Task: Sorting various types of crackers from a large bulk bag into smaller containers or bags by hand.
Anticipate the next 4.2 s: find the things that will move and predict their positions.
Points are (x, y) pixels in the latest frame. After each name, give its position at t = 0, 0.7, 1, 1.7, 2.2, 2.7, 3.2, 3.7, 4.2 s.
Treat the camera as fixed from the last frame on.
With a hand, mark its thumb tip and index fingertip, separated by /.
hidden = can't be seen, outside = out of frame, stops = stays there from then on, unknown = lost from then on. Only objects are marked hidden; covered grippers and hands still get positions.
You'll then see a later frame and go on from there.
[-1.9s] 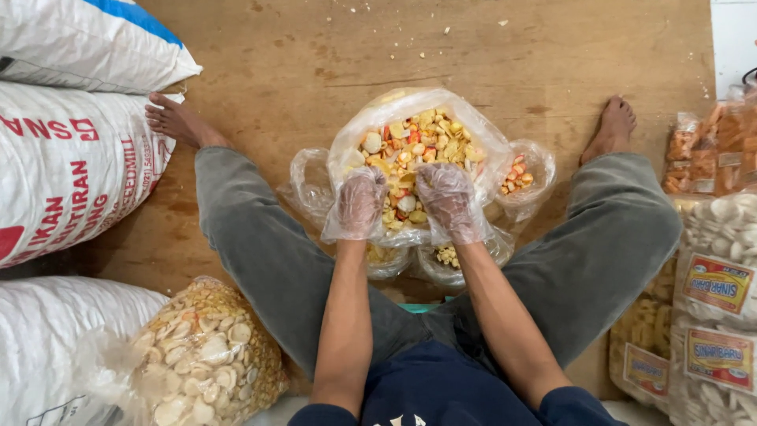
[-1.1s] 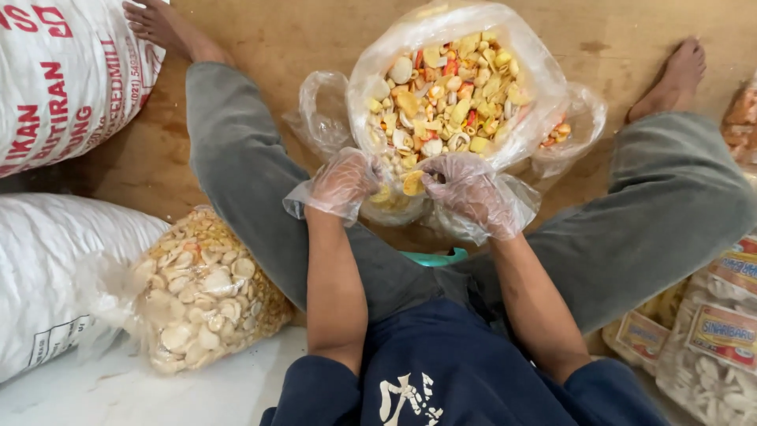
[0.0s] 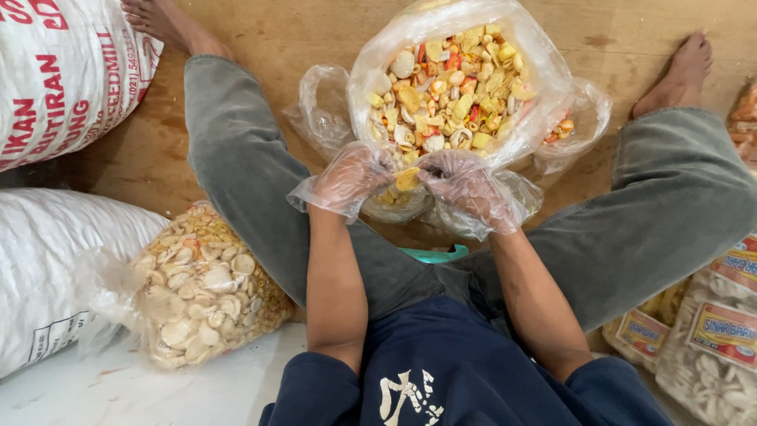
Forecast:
flat yellow cracker: (407, 179) (411, 161) (421, 146) (435, 144) hidden hidden hidden hidden hidden
left hand: (387, 168)/(383, 172) (392, 182)/(380, 172) (419, 149)/(408, 135) (425, 141)/(416, 148) (417, 169)/(409, 166) (423, 126)/(415, 137) (416, 91)/(409, 93) (410, 102)/(404, 107) (411, 110)/(409, 111)
right hand: (425, 178)/(422, 169) (428, 163)/(426, 153) (424, 153)/(429, 144) (442, 133)/(442, 130) (439, 137)/(438, 137) (453, 120)/(450, 119) (428, 127)/(432, 106) (426, 128)/(428, 117) (436, 132)/(433, 125)

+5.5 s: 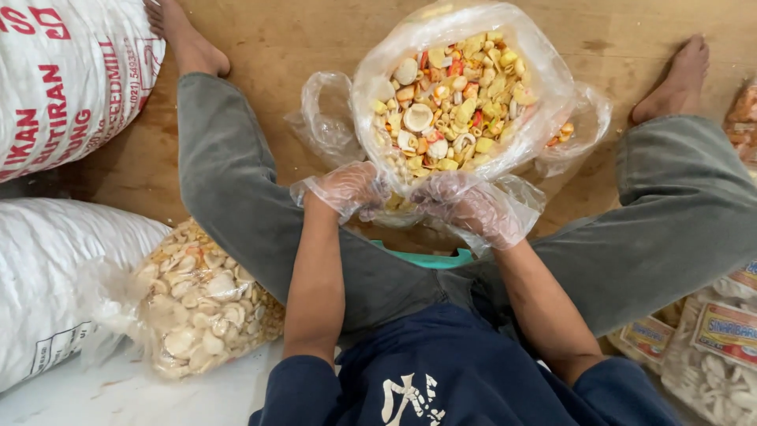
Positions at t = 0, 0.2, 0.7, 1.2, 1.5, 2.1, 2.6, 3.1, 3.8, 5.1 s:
left hand: (379, 197)/(371, 188) (391, 177)/(387, 169) (437, 121)/(432, 121) (443, 102)/(447, 101) (446, 104)/(442, 107) (452, 92)/(444, 80) (460, 116)/(454, 116) (455, 118)/(446, 118) (450, 114)/(454, 117) (378, 163)/(377, 167)
right hand: (423, 213)/(419, 198) (426, 192)/(425, 181) (470, 116)/(478, 113) (489, 97)/(491, 91) (485, 107)/(484, 103) (465, 121)/(468, 115) (485, 93)/(489, 72) (485, 85)/(493, 69) (500, 90)/(502, 72) (425, 197)/(419, 184)

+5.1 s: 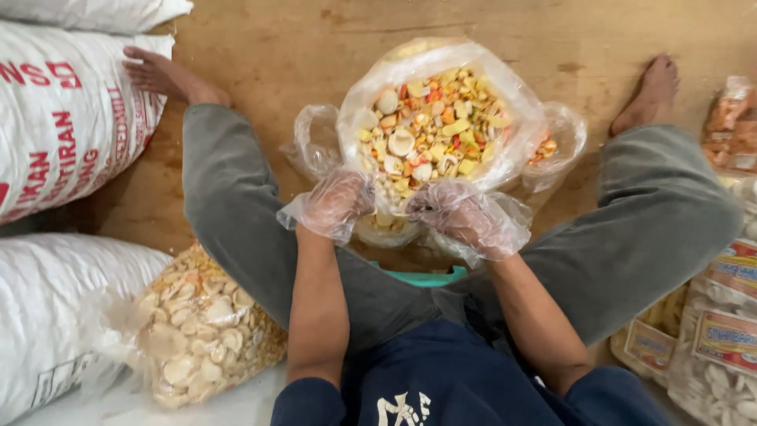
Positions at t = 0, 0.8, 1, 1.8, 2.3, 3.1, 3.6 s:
left hand: (371, 188)/(370, 192) (399, 180)/(390, 182) (417, 165)/(412, 169) (432, 140)/(431, 143) (432, 128)/(425, 116) (433, 128)/(427, 141) (432, 131)/(425, 139)
right hand: (415, 219)/(410, 207) (410, 204)/(414, 194) (419, 182)/(426, 179) (467, 133)/(466, 126) (460, 136)/(461, 129) (448, 136)/(450, 127) (454, 127)/(455, 125)

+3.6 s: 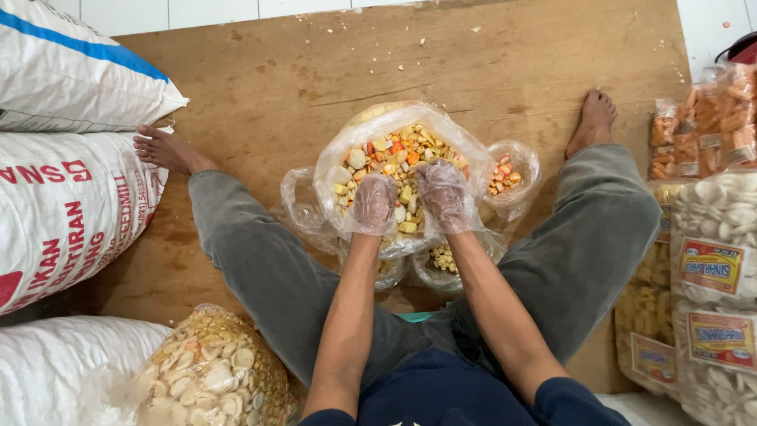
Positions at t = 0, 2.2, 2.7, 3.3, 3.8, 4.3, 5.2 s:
thin yellowish cracker: hidden hidden (397, 205) (371, 264) (374, 254) hidden hidden
left hand: (396, 185)/(391, 192) (388, 187)/(388, 193) (377, 214)/(372, 208) (346, 243)/(345, 249) (371, 249)/(363, 248) (358, 257)/(352, 258) (391, 204)/(388, 210)
right hand: (413, 179)/(414, 178) (460, 164)/(424, 162) (404, 213)/(399, 204) (378, 261)/(371, 256) (378, 252)/(383, 256) (382, 252)/(382, 250) (405, 208)/(404, 202)

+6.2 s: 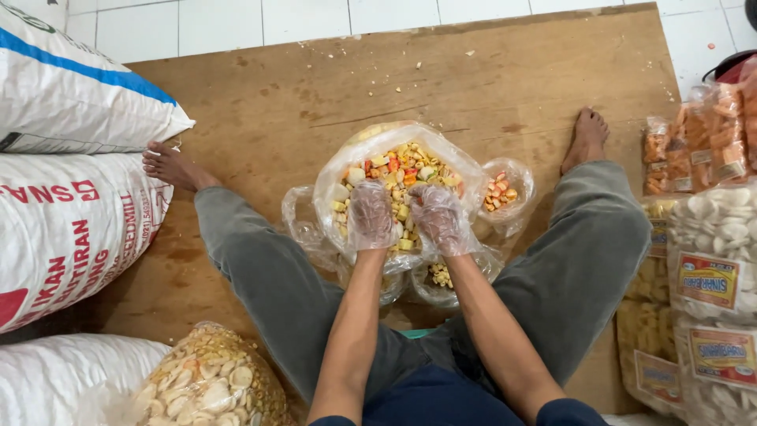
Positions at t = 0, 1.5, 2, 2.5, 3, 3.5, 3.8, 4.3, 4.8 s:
small yellow cracker: hidden (411, 191) (402, 196) (404, 198) (404, 197) (403, 195) (404, 200) (391, 255) hidden
left hand: (379, 194)/(377, 189) (411, 193)/(407, 187) (401, 203)/(398, 195) (406, 208)/(404, 194) (398, 199)/(395, 186) (403, 200)/(403, 195) (397, 206)/(396, 201) (360, 261)/(352, 267) (360, 279)/(348, 276)
right hand: (408, 200)/(406, 194) (406, 202)/(414, 197) (404, 201)/(406, 197) (403, 207)/(411, 201) (412, 206)/(421, 198) (409, 200)/(409, 191) (413, 201)/(414, 195) (383, 263)/(387, 254) (374, 284)/(371, 274)

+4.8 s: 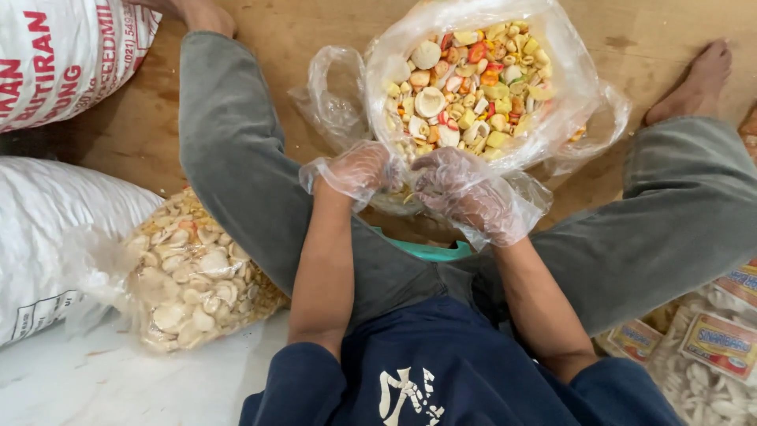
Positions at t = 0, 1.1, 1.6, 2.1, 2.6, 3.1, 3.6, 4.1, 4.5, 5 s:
left hand: (391, 179)/(378, 172) (451, 91)/(448, 95) (464, 67)/(453, 80) (462, 59)/(453, 74) (461, 77)/(452, 86) (474, 55)/(455, 55) (479, 81)/(465, 87) (493, 83)/(489, 73) (487, 87)/(488, 76) (488, 86)/(489, 61)
right hand: (422, 196)/(420, 183) (513, 99)/(513, 87) (502, 95)/(507, 80) (492, 16)/(491, 2) (481, 48)/(482, 34) (474, 70)/(477, 55) (478, 83)/(481, 67) (501, 92)/(502, 86) (511, 86)/(514, 81) (505, 80)/(509, 76)

